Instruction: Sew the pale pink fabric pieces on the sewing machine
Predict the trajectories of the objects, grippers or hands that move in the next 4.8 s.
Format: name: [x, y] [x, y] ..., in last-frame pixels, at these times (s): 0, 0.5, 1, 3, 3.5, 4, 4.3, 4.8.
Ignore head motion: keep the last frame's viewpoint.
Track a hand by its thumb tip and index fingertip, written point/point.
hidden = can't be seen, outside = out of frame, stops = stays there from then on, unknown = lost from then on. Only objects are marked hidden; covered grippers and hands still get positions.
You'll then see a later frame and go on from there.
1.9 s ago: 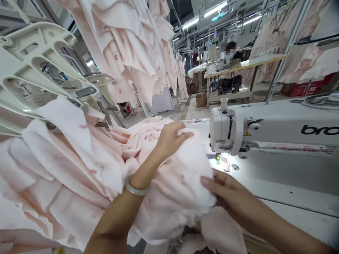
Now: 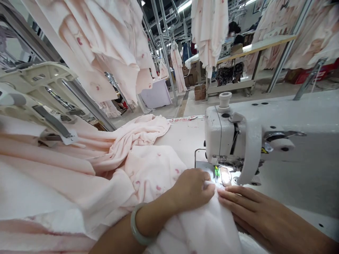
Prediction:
left hand: [211, 187]/[202, 189] [208, 186]/[207, 187] [212, 184]/[210, 185] [211, 226]/[222, 217] [220, 206]/[217, 193] [198, 180]/[206, 183] [213, 196]/[208, 190] [212, 190]/[215, 192]
right hand: [233, 214]/[212, 196] [234, 223]/[210, 193] [236, 220]/[213, 194] unknown

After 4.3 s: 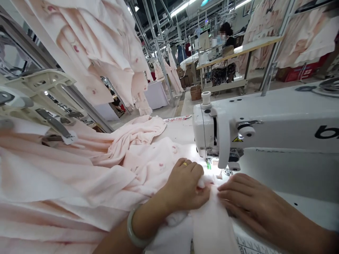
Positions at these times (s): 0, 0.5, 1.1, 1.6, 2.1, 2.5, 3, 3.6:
left hand: [205, 187]/[201, 182] [204, 181]/[206, 183] [205, 189]/[207, 190] [207, 184]/[206, 190] [213, 181]/[209, 190] [204, 192]/[212, 193] [205, 184]/[209, 184] [206, 183]/[209, 184]
right hand: [226, 201]/[222, 206] [218, 196]/[201, 186] [229, 202]/[221, 209] [228, 203]/[221, 210] [224, 197]/[215, 195] [223, 201]/[222, 203] [222, 195]/[221, 197] [223, 196]/[217, 197]

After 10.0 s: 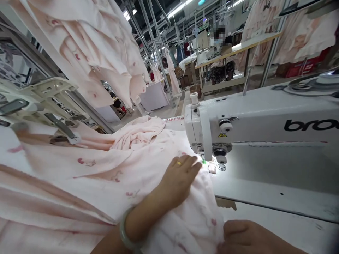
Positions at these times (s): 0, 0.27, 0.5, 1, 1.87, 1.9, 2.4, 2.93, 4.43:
left hand: [188, 173]/[196, 169] [198, 174]/[202, 171] [195, 173]/[200, 173] [201, 168]/[199, 168] [196, 171]/[201, 173] [196, 171]/[201, 173] [202, 171]/[202, 172] [198, 167]/[200, 169] [200, 172]/[201, 173]

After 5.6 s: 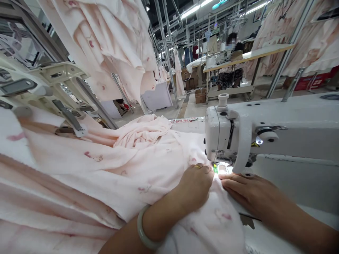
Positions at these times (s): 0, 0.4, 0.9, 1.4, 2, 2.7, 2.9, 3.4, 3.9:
left hand: [204, 182]/[211, 181] [207, 179]/[211, 181] [209, 186]/[217, 183] [206, 184]/[215, 184] [206, 187]/[217, 184] [206, 179]/[216, 178] [206, 176]/[216, 177] [218, 212]/[217, 199] [199, 207]/[204, 179]
right hand: [227, 188]/[221, 190] [234, 193]/[228, 194] [233, 200]/[236, 213] [234, 199]/[222, 194] [227, 199]/[220, 200] [228, 190]/[215, 174] [229, 189]/[218, 176] [245, 217]/[235, 215] outside/[215, 251]

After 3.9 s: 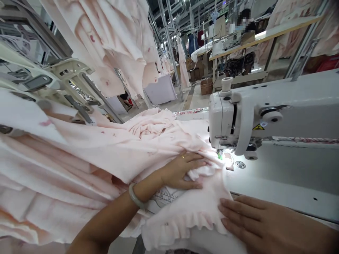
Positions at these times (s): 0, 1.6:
pale pink printed fleece garment: [164, 159] [168, 170]
left hand: [204, 191]/[209, 166] [229, 238]/[232, 228]
right hand: [249, 237]/[218, 225] outside

